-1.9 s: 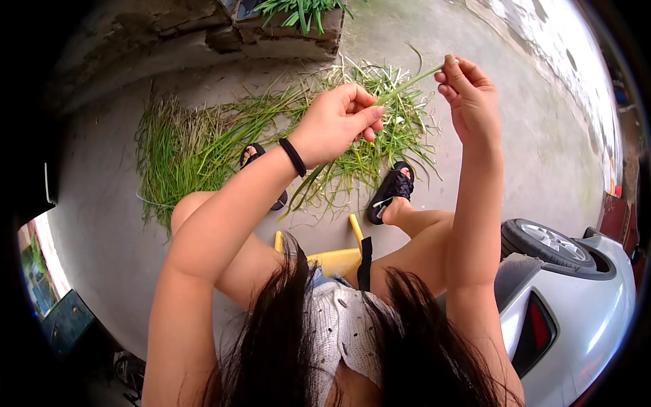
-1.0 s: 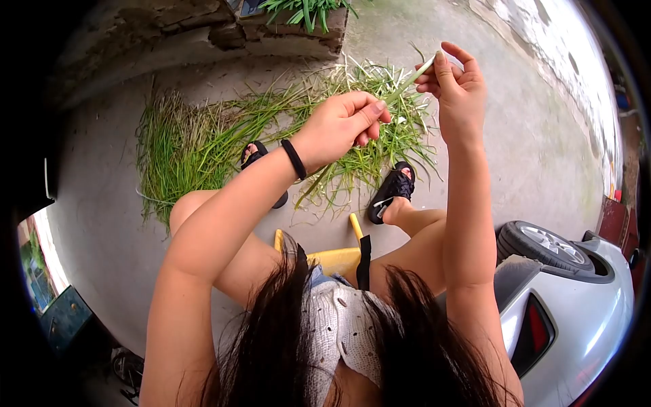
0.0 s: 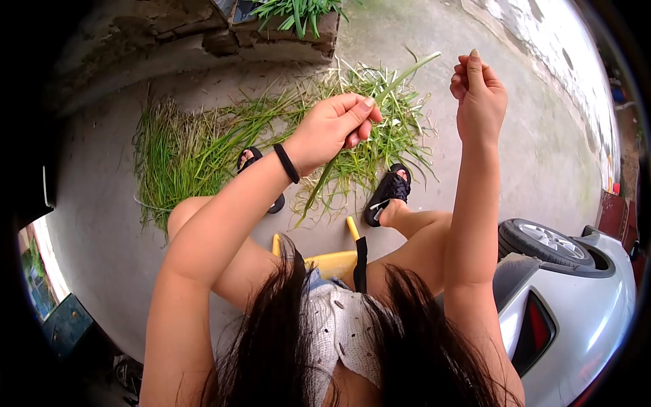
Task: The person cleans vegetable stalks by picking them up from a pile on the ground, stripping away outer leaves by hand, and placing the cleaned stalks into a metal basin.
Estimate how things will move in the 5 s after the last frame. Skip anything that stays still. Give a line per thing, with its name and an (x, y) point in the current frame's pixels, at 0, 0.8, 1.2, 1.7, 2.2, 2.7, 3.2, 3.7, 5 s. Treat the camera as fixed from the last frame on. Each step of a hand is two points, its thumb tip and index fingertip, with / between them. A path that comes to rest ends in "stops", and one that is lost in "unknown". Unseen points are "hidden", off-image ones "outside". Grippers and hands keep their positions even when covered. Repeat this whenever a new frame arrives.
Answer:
green vegetable stalk: (376, 100) (376, 103) (374, 101) (368, 105) (312, 104) (290, 90) (296, 89) (280, 79) hidden
left hand: (370, 103)/(377, 122) (373, 107)/(375, 125) (367, 106)/(374, 125) (366, 98)/(371, 123) (310, 41)/(325, 60) (262, 27)/(275, 36) (270, 27)/(280, 38) (251, 22)/(264, 29) unknown
right hand: (471, 52)/(456, 59) (406, 68)/(400, 75) (490, 56)/(478, 60) (438, 53)/(410, 59) (395, 63)/(385, 64) (327, 121)/(312, 124) (327, 123)/(317, 121) (326, 124)/(314, 128) unknown

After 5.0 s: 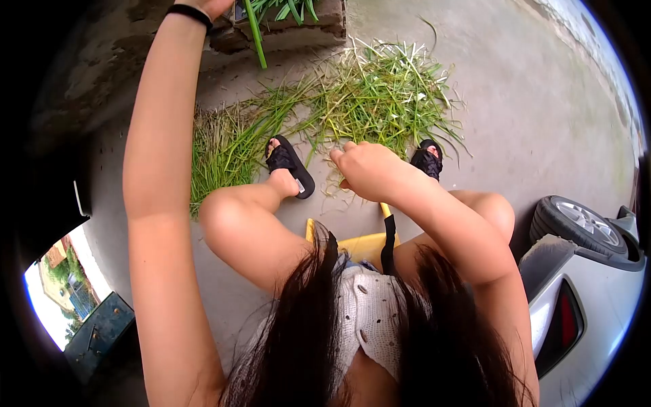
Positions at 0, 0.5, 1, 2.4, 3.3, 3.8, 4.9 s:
green vegetable stalk: hidden hidden hidden (395, 56) (390, 66) (400, 78) (398, 79)

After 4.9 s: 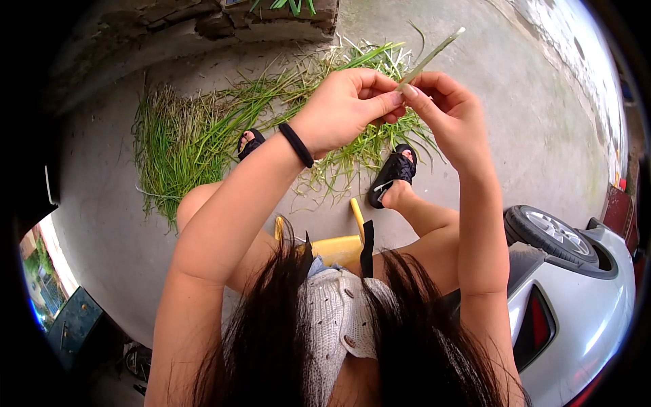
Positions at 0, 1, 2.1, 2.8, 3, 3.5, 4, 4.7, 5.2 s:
green vegetable stalk: (401, 85) (413, 103) (407, 94) (384, 61) (363, 52) (380, 63) hidden hidden hidden
green vegetable stalk: hidden hidden hidden hidden hidden hidden hidden (319, 59) (364, 51)
left hand: (403, 96)/(405, 97) (412, 112)/(413, 118) (401, 97)/(404, 118) (377, 61)/(388, 84) (349, 33)/(373, 41) (357, 54)/(349, 42) (218, 37)/(234, 31) (244, 47)/(249, 43) (358, 54)/(365, 55)
right hand: (408, 92)/(407, 85) (444, 70)/(439, 67) (528, 62)/(518, 57) (477, 54)/(471, 46) (428, 68)/(421, 54) (394, 88)/(389, 90) (342, 103)/(345, 96) (322, 53)/(326, 44) (375, 61)/(375, 48)

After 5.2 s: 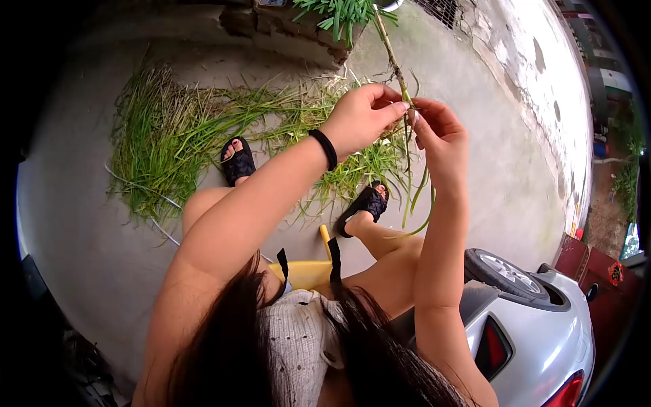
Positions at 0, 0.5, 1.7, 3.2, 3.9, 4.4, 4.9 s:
green vegetable stalk: (408, 105) (455, 117) (427, 114) (424, 136) (420, 127) (425, 123) (421, 119)
left hand: (405, 107)/(406, 107) (409, 73)/(415, 80) (425, 120)/(422, 131) (387, 115)/(390, 111) (424, 128)/(419, 121) (429, 119)/(418, 116) (425, 123)/(423, 111)
right hand: (415, 116)/(416, 104) (457, 125)/(462, 114) (428, 109)/(426, 105) (479, 109)/(461, 112) (433, 119)/(425, 113) (430, 125)/(422, 121) (443, 119)/(435, 113)

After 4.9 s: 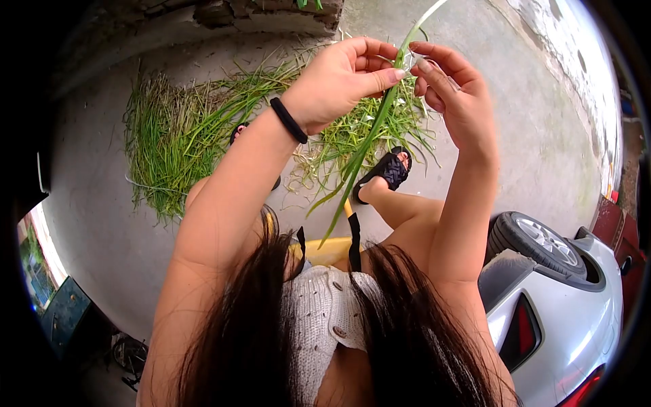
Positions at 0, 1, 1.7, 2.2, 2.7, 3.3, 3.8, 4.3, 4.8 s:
green vegetable stalk: (397, 69) (390, 64) (369, 54) (345, 32) (324, 28) (308, 16) outside hidden hidden
left hand: (400, 73)/(399, 59) (391, 64)/(391, 49) (365, 33)/(380, 27) (331, 6)/(345, 10) outside outside outside (264, 34)/(257, 32) (260, 133)/(262, 135)
right hand: (424, 64)/(416, 59) (451, 58)/(442, 60) (404, 67)/(399, 55) (390, 80)/(374, 81) (365, 85)/(342, 81) (386, 74)/(367, 69) (428, 94)/(433, 95) (464, 61)/(455, 59) (410, 111)/(411, 110)

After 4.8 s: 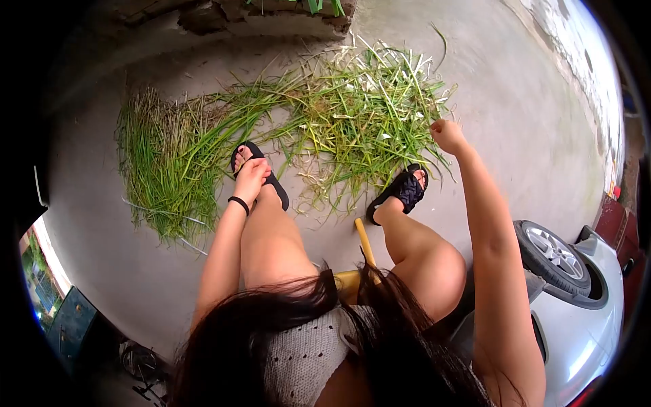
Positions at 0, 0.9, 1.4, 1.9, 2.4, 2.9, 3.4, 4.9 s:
green vegetable stalk: hidden (425, 73) (418, 99) hidden hidden hidden hidden hidden
green vegetable stalk: hidden hidden (290, 104) (324, 136) (345, 116) (356, 125) (364, 127) (365, 131)
left hand: (265, 161)/(267, 161) (282, 118)/(277, 110) (295, 116)/(291, 113) (322, 142)/(320, 143) (341, 113)/(344, 111) (351, 127)/(354, 135) (359, 127)/(364, 137) (358, 130)/(357, 145)
right hand: (433, 132)/(433, 129) (431, 73)/(435, 70) (454, 92)/(451, 85) (361, 106)/(359, 105) (347, 119)/(348, 122) (385, 102)/(385, 105) (376, 121)/(374, 119) (399, 104)/(396, 113)

